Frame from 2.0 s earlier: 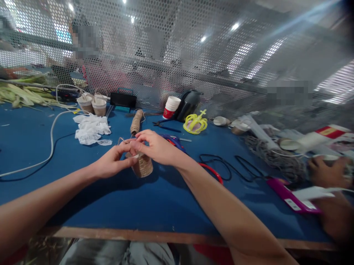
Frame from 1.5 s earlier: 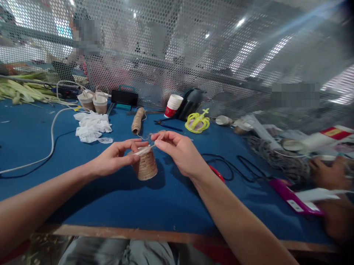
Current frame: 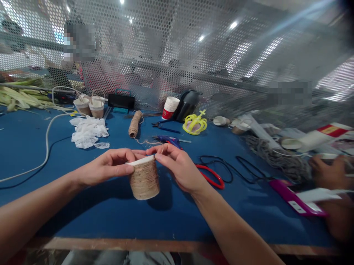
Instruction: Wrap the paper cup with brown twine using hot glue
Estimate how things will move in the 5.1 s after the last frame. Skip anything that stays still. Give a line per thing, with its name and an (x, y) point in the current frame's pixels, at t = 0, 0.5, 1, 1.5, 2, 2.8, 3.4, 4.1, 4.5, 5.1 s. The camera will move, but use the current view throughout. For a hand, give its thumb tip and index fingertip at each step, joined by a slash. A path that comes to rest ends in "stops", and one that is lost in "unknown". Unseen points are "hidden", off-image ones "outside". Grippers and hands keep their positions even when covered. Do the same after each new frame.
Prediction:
twine-wrapped paper cup: (144, 178) (143, 179) (143, 181) (140, 178) (139, 179) (140, 162) (142, 166) (139, 175) (139, 174) (150, 194)
left hand: (134, 167)/(133, 171) (130, 165)/(132, 166) (139, 179)/(139, 169) (143, 174)/(133, 176) (143, 174)/(134, 175) (147, 170)/(148, 163) (142, 165)/(138, 148) (139, 169)/(137, 169) (139, 173)/(137, 172) (146, 192)/(141, 190)
right hand: (156, 154)/(159, 158) (155, 159)/(162, 160) (151, 165)/(157, 165) (149, 164)/(154, 165) (148, 166)/(154, 166) (154, 155)/(161, 156) (151, 160)/(155, 163) (144, 169)/(148, 172) (142, 154)/(143, 154) (122, 151)/(128, 153)

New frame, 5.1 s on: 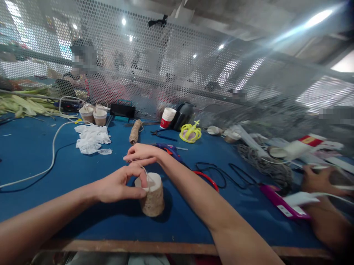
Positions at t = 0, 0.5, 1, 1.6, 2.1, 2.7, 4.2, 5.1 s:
twine-wrapped paper cup: (152, 195) (146, 182) (143, 174) stops
blue hot glue gun: (169, 149) (168, 149) (176, 138) (176, 170) (173, 171) (171, 174) (175, 172) (176, 169)
left hand: (149, 194)/(144, 192) (144, 182)/(139, 181) (141, 172)/(136, 172) (139, 167)/(134, 167) (139, 166)/(134, 166) (139, 167)/(134, 167) stops
right hand: (125, 157)/(130, 159) (168, 152)/(170, 150) (172, 150)/(172, 150) (168, 177)/(176, 189) (172, 180)/(163, 182) (172, 182)/(162, 184) (176, 181)/(163, 182) (170, 177)/(174, 189)

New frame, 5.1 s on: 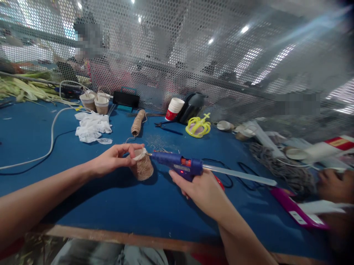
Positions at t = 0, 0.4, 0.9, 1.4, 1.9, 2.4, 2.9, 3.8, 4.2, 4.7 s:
right hand: (171, 172)/(175, 185) (170, 173)/(178, 188) (171, 174)/(171, 183) (171, 175)/(168, 179) (170, 178)/(172, 188) (171, 169)/(183, 185) (171, 168)/(181, 182) (171, 172)/(181, 187) (171, 172)/(186, 191) (169, 177)/(170, 183)

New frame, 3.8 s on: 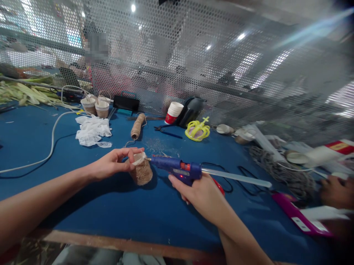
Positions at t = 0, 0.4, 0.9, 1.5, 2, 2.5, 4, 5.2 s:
twine-wrapped paper cup: (141, 169) (141, 169) (142, 171) (141, 170) (139, 167) (137, 165) (142, 182) (144, 183)
blue hot glue gun: (178, 169) (177, 167) (176, 174) (179, 164) (184, 140) (172, 146) stops
left hand: (138, 166)/(130, 165) (138, 166)/(131, 165) (138, 166)/(131, 165) (138, 167)/(130, 166) (136, 165)/(129, 165) (134, 163)/(128, 162) (134, 172)/(130, 170) (131, 174)/(128, 173)
right hand: (170, 176)/(180, 191) (169, 176)/(184, 196) (167, 181)/(169, 187) (171, 171)/(175, 181) (177, 142)/(183, 150) (170, 142)/(177, 150) (154, 158)/(156, 162) (155, 160)/(158, 166)

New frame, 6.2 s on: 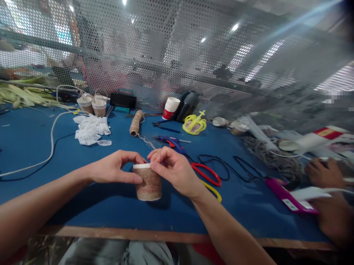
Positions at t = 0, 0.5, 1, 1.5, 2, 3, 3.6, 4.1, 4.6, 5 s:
twine-wrapped paper cup: (148, 183) (142, 180) (143, 182) (143, 180) (153, 203) (142, 162) (140, 158) stops
blue hot glue gun: (171, 142) (171, 142) (171, 142) (171, 142) (171, 142) (177, 132) (170, 158) (167, 162) stops
left hand: (141, 181)/(142, 173) (143, 174)/(137, 175) (145, 171)/(140, 173) (143, 172)/(139, 173) (147, 200)/(143, 199) (138, 159)/(135, 159) (137, 154)/(133, 155) stops
right hand: (151, 163)/(160, 165) (149, 163)/(156, 167) (147, 166)/(155, 169) (145, 166)/(148, 166) (123, 142)/(124, 143) (174, 143)/(176, 137) (165, 167)/(166, 174) (165, 166)/(163, 169) (164, 168)/(159, 171) (172, 173)/(159, 173)

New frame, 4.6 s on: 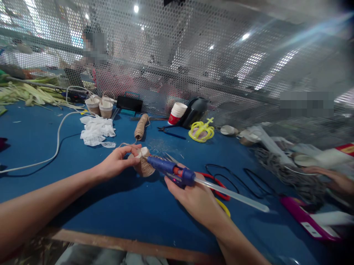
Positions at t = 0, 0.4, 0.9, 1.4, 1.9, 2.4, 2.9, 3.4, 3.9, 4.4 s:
blue hot glue gun: (174, 172) (174, 170) (174, 171) (173, 171) (174, 170) (175, 171) (177, 169) (178, 165) stops
right hand: (169, 176)/(164, 179) (177, 182)/(162, 180) (176, 182)/(162, 179) (176, 181)/(164, 178) (176, 180)/(163, 180) (179, 180)/(165, 178) (176, 180)/(164, 181) (173, 178)/(168, 182) (173, 171)/(178, 184) (172, 173)/(177, 186)

